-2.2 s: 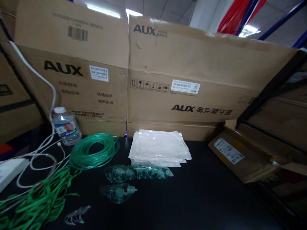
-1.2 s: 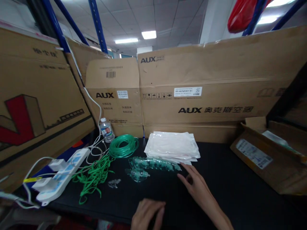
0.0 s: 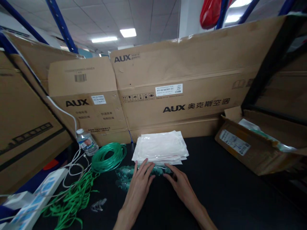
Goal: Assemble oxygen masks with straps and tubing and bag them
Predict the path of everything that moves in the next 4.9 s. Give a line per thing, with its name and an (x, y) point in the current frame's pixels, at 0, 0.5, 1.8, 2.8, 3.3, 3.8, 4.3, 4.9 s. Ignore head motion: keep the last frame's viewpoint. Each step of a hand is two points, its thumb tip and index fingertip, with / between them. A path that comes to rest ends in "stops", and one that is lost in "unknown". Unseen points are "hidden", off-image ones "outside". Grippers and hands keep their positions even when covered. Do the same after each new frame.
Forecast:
clear green oxygen mask: (165, 170) (171, 170) (166, 195) (167, 195) (173, 200) stops
left hand: (151, 174)/(156, 164) (150, 171)/(156, 164) (157, 189)/(163, 189) (157, 188)/(165, 189) (112, 206)/(114, 198) (95, 208)/(99, 199) (108, 207)/(111, 193) (107, 210)/(111, 196)
right hand: (165, 173)/(164, 164) (171, 174)/(171, 166) (175, 196)/(171, 189) (170, 201)/(169, 185) (169, 205)/(166, 191) stops

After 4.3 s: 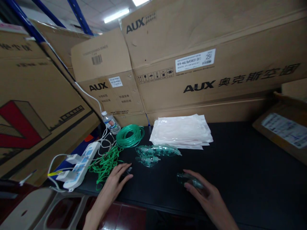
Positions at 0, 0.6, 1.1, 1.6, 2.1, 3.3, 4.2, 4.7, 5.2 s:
small metal nose clip: hidden (129, 170) (142, 172) (177, 180) (178, 179) (179, 181) (181, 171) (181, 168) (184, 171)
left hand: (131, 174)/(132, 164) (130, 176)/(133, 167) (144, 177)/(145, 169) (181, 186)/(182, 175) (183, 185)/(182, 176) (179, 186)/(184, 176) (181, 173)/(181, 169) (179, 170)/(179, 164) (183, 173)/(183, 167)
right hand: (186, 183)/(183, 172) (185, 183)/(183, 171) (184, 185)/(182, 172) (185, 187)/(183, 177) (186, 182)/(184, 181) (186, 192)/(182, 180) (191, 186)/(182, 173) (187, 189)/(185, 172) (188, 180)/(184, 179)

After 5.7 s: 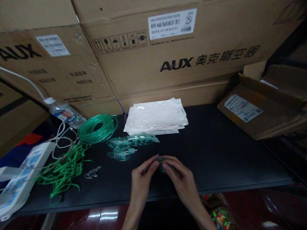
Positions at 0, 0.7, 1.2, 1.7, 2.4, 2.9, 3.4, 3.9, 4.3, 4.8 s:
clear green oxygen mask: (162, 164) (164, 165) (165, 169) (165, 166) (167, 167) (167, 168) (167, 171) (167, 173) (167, 171) (166, 170)
small metal nose clip: (160, 158) (163, 159) (164, 160) (165, 159) (166, 161) (166, 162) (165, 165) (165, 163) stops
left hand: (158, 162)/(158, 155) (160, 164)/(161, 160) (158, 162)/(159, 157) (161, 163)/(162, 158) (162, 165)/(164, 161) (162, 166)/(164, 163) (162, 168)/(165, 166) (160, 166)/(162, 165) stops
right hand: (164, 166)/(159, 162) (166, 166)/(163, 161) (164, 168)/(162, 166) (166, 166)/(164, 161) (167, 166)/(163, 161) (167, 168)/(163, 162) (165, 171)/(162, 166) (166, 172)/(164, 168) (167, 171)/(165, 166) (167, 171)/(164, 165)

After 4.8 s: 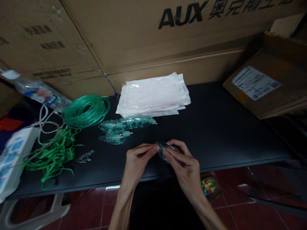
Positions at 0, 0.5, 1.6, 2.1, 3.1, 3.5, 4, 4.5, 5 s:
clear green oxygen mask: (164, 152) (164, 153) (165, 153) (158, 141) (166, 145) (167, 146) (167, 145) (171, 145) (197, 155)
small metal nose clip: (161, 146) (161, 147) (156, 150) (151, 147) hidden hidden hidden hidden hidden
green elastic strap: hidden hidden hidden hidden hidden (31, 157) outside hidden (173, 145)
left hand: (158, 148)/(160, 147) (159, 150)/(161, 149) (155, 148)/(161, 151) (157, 147)/(160, 144) (66, 158)/(66, 157) (41, 156)/(46, 153) outside unknown
right hand: (165, 154)/(162, 147) (165, 153)/(161, 147) (168, 154)/(160, 144) (168, 147)/(163, 132) (166, 149)/(163, 139) (169, 151)/(164, 142) (169, 150)/(164, 140) (179, 147)/(169, 140) (205, 156)/(190, 149)

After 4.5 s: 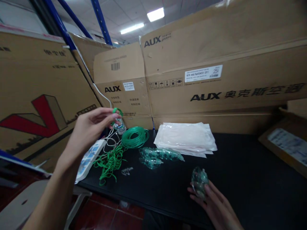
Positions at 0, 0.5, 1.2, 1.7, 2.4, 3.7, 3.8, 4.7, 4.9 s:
clear green oxygen mask: (199, 182) (226, 202) (223, 196) (216, 191) (211, 179) (206, 176) (205, 176) (203, 176) (202, 177)
green elastic strap: (118, 113) (201, 186) (195, 184) (190, 178) (191, 180) (181, 174) (181, 174) (182, 176) (184, 178)
left hand: (120, 116)/(119, 114) (192, 197)/(197, 195) (192, 191)/(193, 183) (196, 182)/(196, 181) (193, 171)/(194, 176) (193, 176)/(197, 179) (194, 176)/(198, 180) (195, 179)/(199, 182) (197, 181)/(200, 181)
right hand: (206, 185)/(197, 178) (234, 204)/(219, 194) (227, 198)/(218, 189) (222, 188)/(213, 182) (216, 174)/(206, 173) (205, 180)/(202, 170) (205, 180)/(202, 170) (202, 182)/(201, 171) (200, 182)/(199, 169)

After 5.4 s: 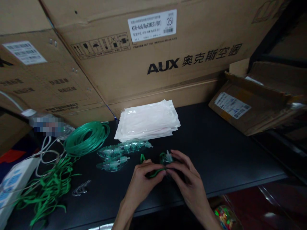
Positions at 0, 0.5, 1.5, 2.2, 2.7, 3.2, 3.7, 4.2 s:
clear green oxygen mask: (168, 162) (167, 164) (165, 169) (174, 166) (177, 164) (175, 164) (174, 170) (175, 170)
green elastic strap: (154, 171) (156, 171) (158, 171) (162, 166) (167, 165) (162, 163) (161, 164) (168, 170)
left hand: (164, 171)/(167, 170) (163, 173)/(164, 163) (164, 175)/(162, 165) (156, 157)/(157, 152) (161, 156)/(162, 153) (158, 156)/(156, 151) (156, 160)/(159, 162) (162, 167)/(165, 165)
right hand: (170, 171)/(165, 168) (170, 168)/(165, 168) (168, 175)/(170, 157) (174, 175)/(174, 158) (179, 174)/(178, 157) (176, 173)/(176, 154) (172, 175)/(174, 163) (178, 170)/(172, 158)

